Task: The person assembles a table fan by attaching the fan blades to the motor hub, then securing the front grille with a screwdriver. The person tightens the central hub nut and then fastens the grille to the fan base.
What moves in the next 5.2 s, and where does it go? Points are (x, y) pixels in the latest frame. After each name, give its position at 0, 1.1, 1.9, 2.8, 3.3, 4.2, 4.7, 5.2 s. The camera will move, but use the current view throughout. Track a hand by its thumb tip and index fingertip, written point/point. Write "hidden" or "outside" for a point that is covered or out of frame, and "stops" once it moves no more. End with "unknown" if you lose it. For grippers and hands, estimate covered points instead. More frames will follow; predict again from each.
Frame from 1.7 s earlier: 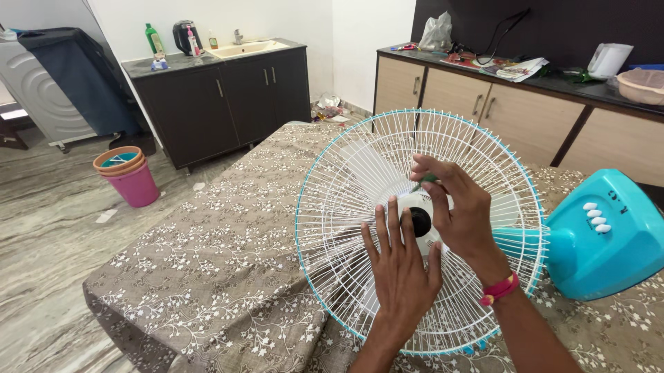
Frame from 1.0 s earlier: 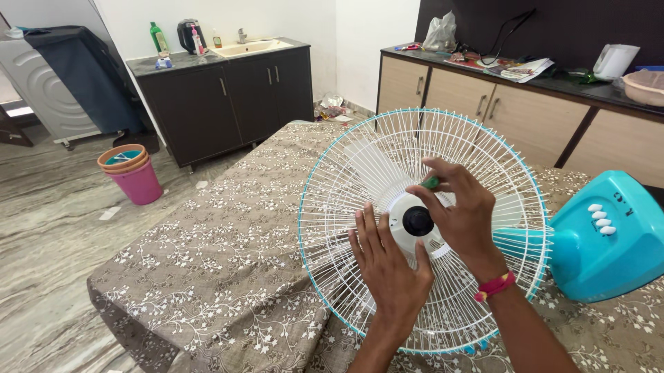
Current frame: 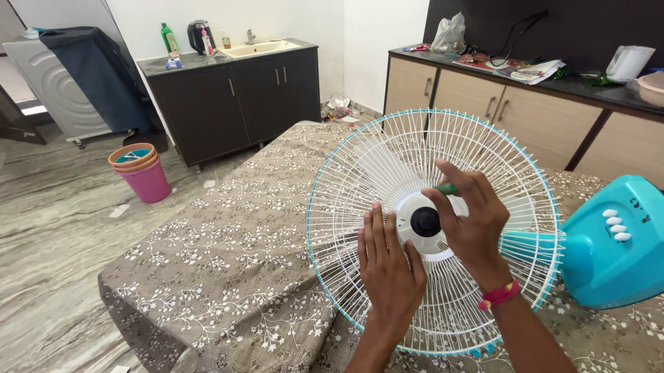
green-handled screwdriver: (444, 190) (396, 211) (407, 211) (417, 215) (423, 218) (402, 242) (404, 243) (406, 245)
left hand: (409, 241)/(389, 212) (407, 242)/(384, 213) (392, 241)/(376, 215) (393, 241)/(380, 213) (394, 242)/(379, 214) (395, 247)/(378, 213) stops
right hand: (426, 188)/(442, 160) (395, 209)/(377, 194) (400, 215)/(401, 184) (394, 232)/(399, 215) (417, 216)/(430, 186) (395, 252)/(394, 233) (406, 256)/(385, 237) (394, 259)/(402, 234)

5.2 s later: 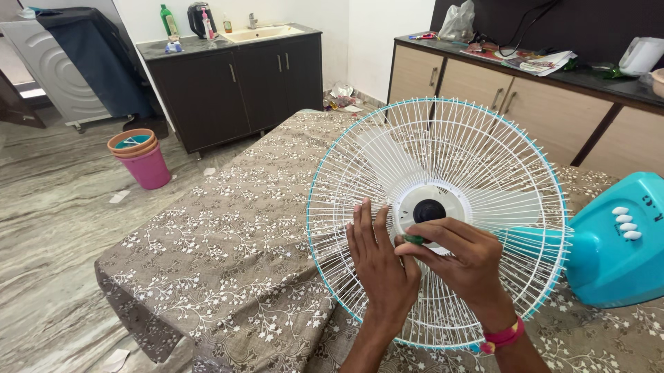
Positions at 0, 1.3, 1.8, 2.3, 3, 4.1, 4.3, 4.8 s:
left hand: (400, 241)/(383, 205) (401, 243)/(402, 231) (407, 243)/(404, 235) (403, 244)/(403, 226) (409, 245)/(406, 231) stops
right hand: (399, 253)/(409, 228) (404, 253)/(406, 224) (398, 248)/(425, 236) (404, 247)/(400, 233) (409, 251)/(412, 233) (406, 256)/(414, 239) (404, 250)/(421, 234) (407, 257)/(408, 240)

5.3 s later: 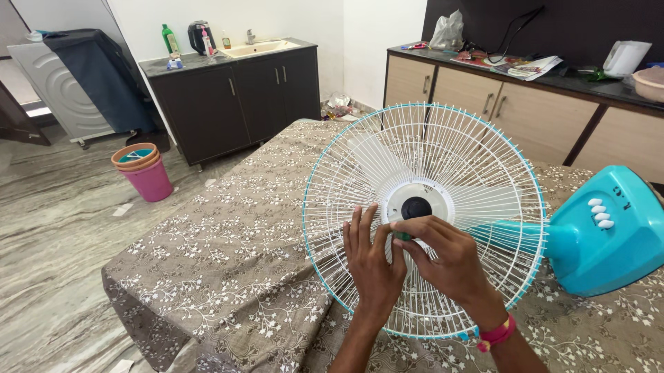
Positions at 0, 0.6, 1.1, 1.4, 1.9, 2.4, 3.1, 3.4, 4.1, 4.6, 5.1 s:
green-handled screwdriver: (402, 235) (402, 240) (409, 242) (408, 240) (405, 237) (403, 233) hidden hidden (409, 235) (404, 235) (490, 218)
left hand: (395, 239)/(392, 226) (397, 240)/(393, 223) (401, 240)/(397, 224) (403, 240)/(398, 226) (403, 247)/(394, 220) (402, 253)/(371, 229) (399, 258)/(370, 230) (398, 258)/(369, 230) (392, 286)/(373, 252) stops
right hand: (396, 244)/(396, 227) (394, 246)/(393, 228) (401, 244)/(396, 228) (405, 248)/(393, 235) (408, 239)/(403, 228) (415, 237)/(403, 218) (405, 243)/(393, 223) (399, 247)/(393, 226) (409, 243)/(401, 222) (404, 245)/(413, 229) (496, 218)/(485, 190)

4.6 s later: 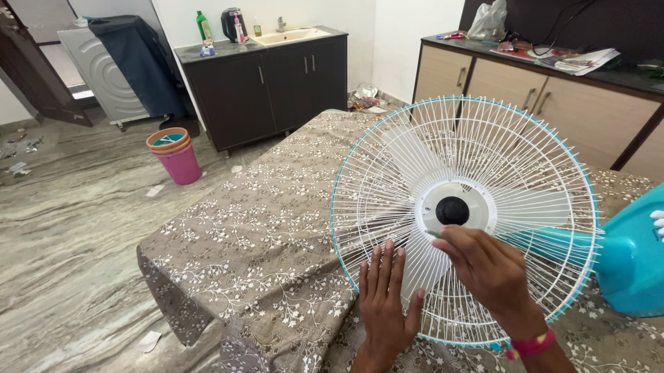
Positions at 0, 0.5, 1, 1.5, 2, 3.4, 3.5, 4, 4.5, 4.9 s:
green-handled screwdriver: (436, 234) (533, 223) (515, 222) (509, 235) (521, 227) (513, 203) (518, 205) outside (601, 266) (563, 310)
turquoise table fan with white grille: (454, 211) (453, 212) (453, 211) (453, 212) (453, 212) (453, 211) (454, 211) (454, 210) (464, 212) (453, 187)
left hand: (417, 286)/(398, 252) (416, 286)/(397, 251) (416, 285)/(397, 250) (417, 285)/(397, 250) (416, 286)/(398, 250) (417, 286)/(398, 251) (417, 287)/(397, 251) (462, 370)/(463, 301) (455, 343)/(457, 311) (437, 318)/(417, 295)
right hand: (434, 244)/(446, 230) (541, 224)/(530, 193) (511, 231)/(509, 207) (475, 235)/(501, 230) (496, 231)/(515, 216) (514, 204)/(525, 206) (517, 205)/(529, 205) outside (646, 229)/(633, 232) (551, 284)/(540, 294)

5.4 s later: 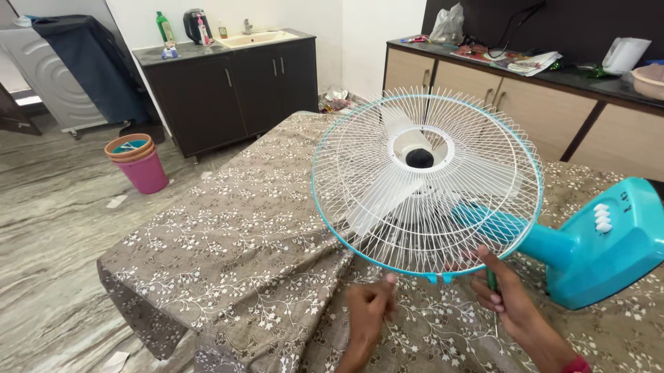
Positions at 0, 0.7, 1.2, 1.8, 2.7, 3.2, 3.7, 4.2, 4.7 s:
green-handled screwdriver: (493, 290) (493, 286) (514, 307) (504, 282) (487, 277) stops
left hand: (390, 276)/(388, 299) (433, 277)/(438, 272) (432, 281)/(434, 275) (431, 283)/(428, 277) (431, 282)/(428, 277) (432, 283)/(428, 276) (434, 282)/(427, 278) stops
right hand: (480, 249)/(475, 265) (483, 251)/(480, 271) (509, 287)/(510, 293) (517, 281)/(508, 272) (500, 285)/(493, 269) (502, 284)/(496, 269) (499, 284)/(491, 269) (495, 274)/(490, 275) (492, 279)/(492, 282)

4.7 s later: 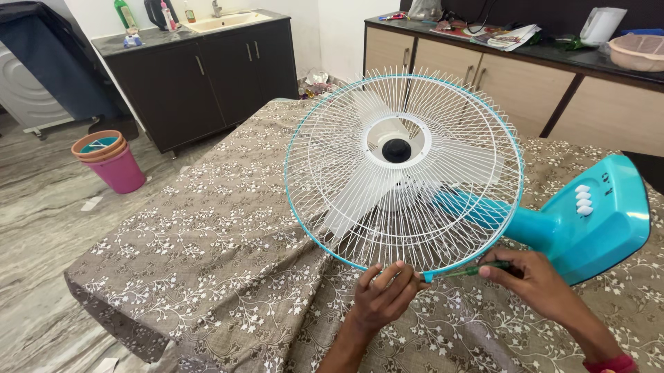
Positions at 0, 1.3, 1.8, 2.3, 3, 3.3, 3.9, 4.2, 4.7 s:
right hand: (482, 270)/(483, 273) (475, 276)/(490, 296) (479, 270)/(483, 273) (484, 270)/(487, 280) (477, 270)/(492, 293) (487, 276)/(490, 278) (478, 266)/(493, 290) (478, 267)/(474, 271) (478, 272)/(492, 298)

